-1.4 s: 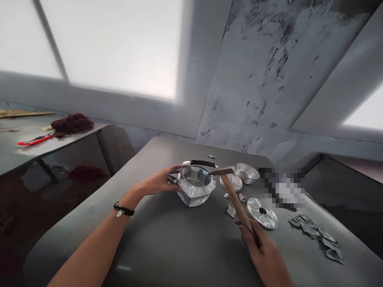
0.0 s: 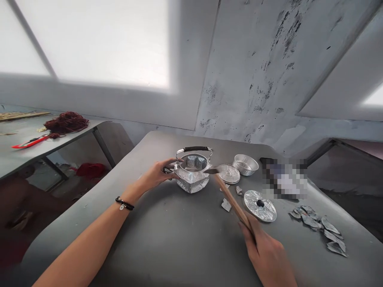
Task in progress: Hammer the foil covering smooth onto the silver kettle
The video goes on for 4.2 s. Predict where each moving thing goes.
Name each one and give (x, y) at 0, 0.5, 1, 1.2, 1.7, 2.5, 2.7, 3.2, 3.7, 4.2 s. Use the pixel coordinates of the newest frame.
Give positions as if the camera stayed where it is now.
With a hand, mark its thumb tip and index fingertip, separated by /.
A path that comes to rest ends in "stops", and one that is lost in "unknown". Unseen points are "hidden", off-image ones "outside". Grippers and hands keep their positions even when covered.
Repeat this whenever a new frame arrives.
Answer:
wooden-handled hammer: (234, 204) (234, 202) (247, 200) (238, 203) (262, 200) (241, 203) (248, 201) (238, 202) (245, 202) (252, 205)
right hand: (243, 228)/(240, 218) (245, 229)/(241, 216) (248, 226)/(244, 216) (248, 229)/(244, 215) (259, 231)/(253, 225) (251, 228)/(245, 224) (252, 229)/(247, 225) (249, 231)/(245, 223) (251, 228)/(248, 220) (260, 233)/(257, 222)

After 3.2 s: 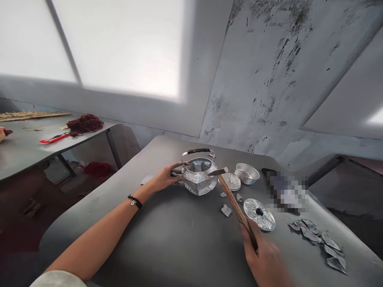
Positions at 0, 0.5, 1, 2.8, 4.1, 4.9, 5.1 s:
foil-covered silver kettle: (199, 176) (199, 177) (200, 180) (200, 173) (199, 176) (194, 157) (188, 150)
wooden-handled hammer: (236, 206) (243, 206) (248, 208) hidden hidden (270, 187) (264, 194)
left hand: (187, 181)/(188, 166) (187, 180)/(189, 166) (188, 183)/(191, 169) (194, 183)/(191, 168) (193, 182)/(192, 167) (183, 150)/(183, 147) (174, 141)/(178, 142)
right hand: (245, 231)/(242, 226) (247, 230)/(245, 224) (254, 235)/(253, 226) unknown

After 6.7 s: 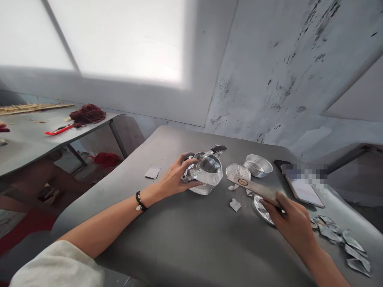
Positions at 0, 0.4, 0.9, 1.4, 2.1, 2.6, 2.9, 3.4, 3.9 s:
foil-covered silver kettle: (205, 173) (203, 172) (201, 168) (207, 180) (204, 176) (203, 173) (202, 171) (201, 170) (197, 164)
wooden-handled hammer: (266, 196) (276, 200) (268, 187) (246, 200) (249, 199) (255, 194) (254, 193) (249, 188) (279, 173)
left hand: (201, 184)/(200, 163) (199, 182)/(199, 160) (194, 166)/(191, 154) (203, 192)/(208, 167) (199, 185)/(203, 165) (197, 183)/(200, 161) (195, 183)/(199, 158) (196, 179)/(194, 156) (187, 161)/(185, 152)
right hand: (261, 199)/(257, 195) (265, 202)/(261, 198) (268, 196)/(267, 194) (261, 205)/(258, 203) (262, 204)/(264, 206) (263, 200)/(265, 202) (262, 199)/(263, 200) (259, 198)/(261, 199) (279, 189)/(273, 192)

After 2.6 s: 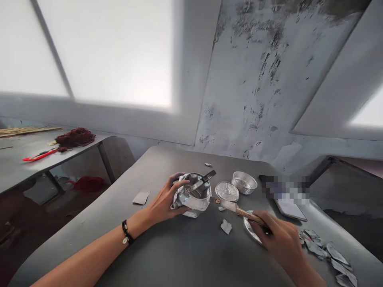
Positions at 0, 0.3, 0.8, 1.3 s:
foil-covered silver kettle: (193, 195) (193, 193) (192, 191) (188, 186)
wooden-handled hammer: (244, 214) (243, 212) (239, 207) (262, 190)
left hand: (188, 206)/(190, 182) (187, 206)/(189, 180) (188, 202)/(185, 177) (177, 183)/(176, 173)
right hand: (251, 220)/(254, 221) (250, 218)/(252, 219) (248, 217)/(251, 218) (264, 206)/(261, 209)

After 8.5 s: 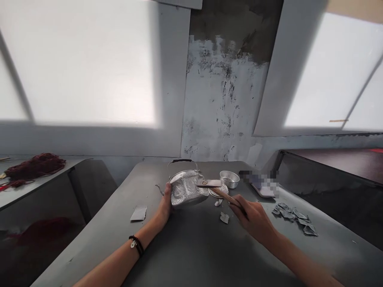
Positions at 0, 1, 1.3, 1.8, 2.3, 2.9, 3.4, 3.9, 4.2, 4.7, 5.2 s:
foil-covered silver kettle: hidden (186, 191) (184, 190) (188, 195) (190, 195) (187, 193) (187, 194) (186, 193) (187, 194) (188, 194) (183, 180)
wooden-handled hammer: (225, 196) (214, 212) (211, 208) (212, 199) (212, 202) (221, 189) (218, 191) (218, 192) (218, 195) (219, 189) (219, 184)
right hand: (230, 204)/(232, 209) (223, 207)/(223, 205) (223, 206)/(223, 206) (224, 204)/(221, 202) (222, 206)/(222, 205) (226, 197)/(229, 201) (224, 200)/(226, 203) (225, 199)/(225, 199) (224, 200)/(224, 199) (226, 196)/(228, 198) (224, 196)/(222, 196)

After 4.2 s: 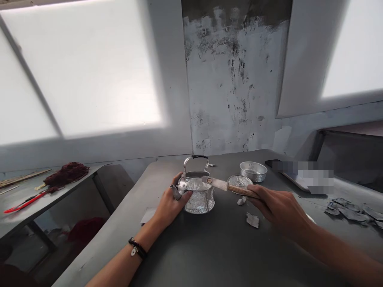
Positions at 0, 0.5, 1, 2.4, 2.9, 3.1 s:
foil-covered silver kettle: (197, 192) (199, 191) (191, 176) (191, 179) (206, 191) (205, 189)
wooden-handled hammer: (238, 191) (239, 183) (237, 177) (240, 174) (248, 166) (247, 165)
left hand: (190, 189)/(185, 173) (192, 192)/(185, 175) (191, 188)/(175, 171) (192, 191)/(178, 172) (192, 200)/(184, 172) (173, 186)/(168, 168)
right hand: (247, 197)/(246, 196) (249, 192)/(251, 194) (246, 192)/(244, 192) (248, 189)/(247, 191) (254, 182)/(252, 183) (254, 181)/(251, 181)

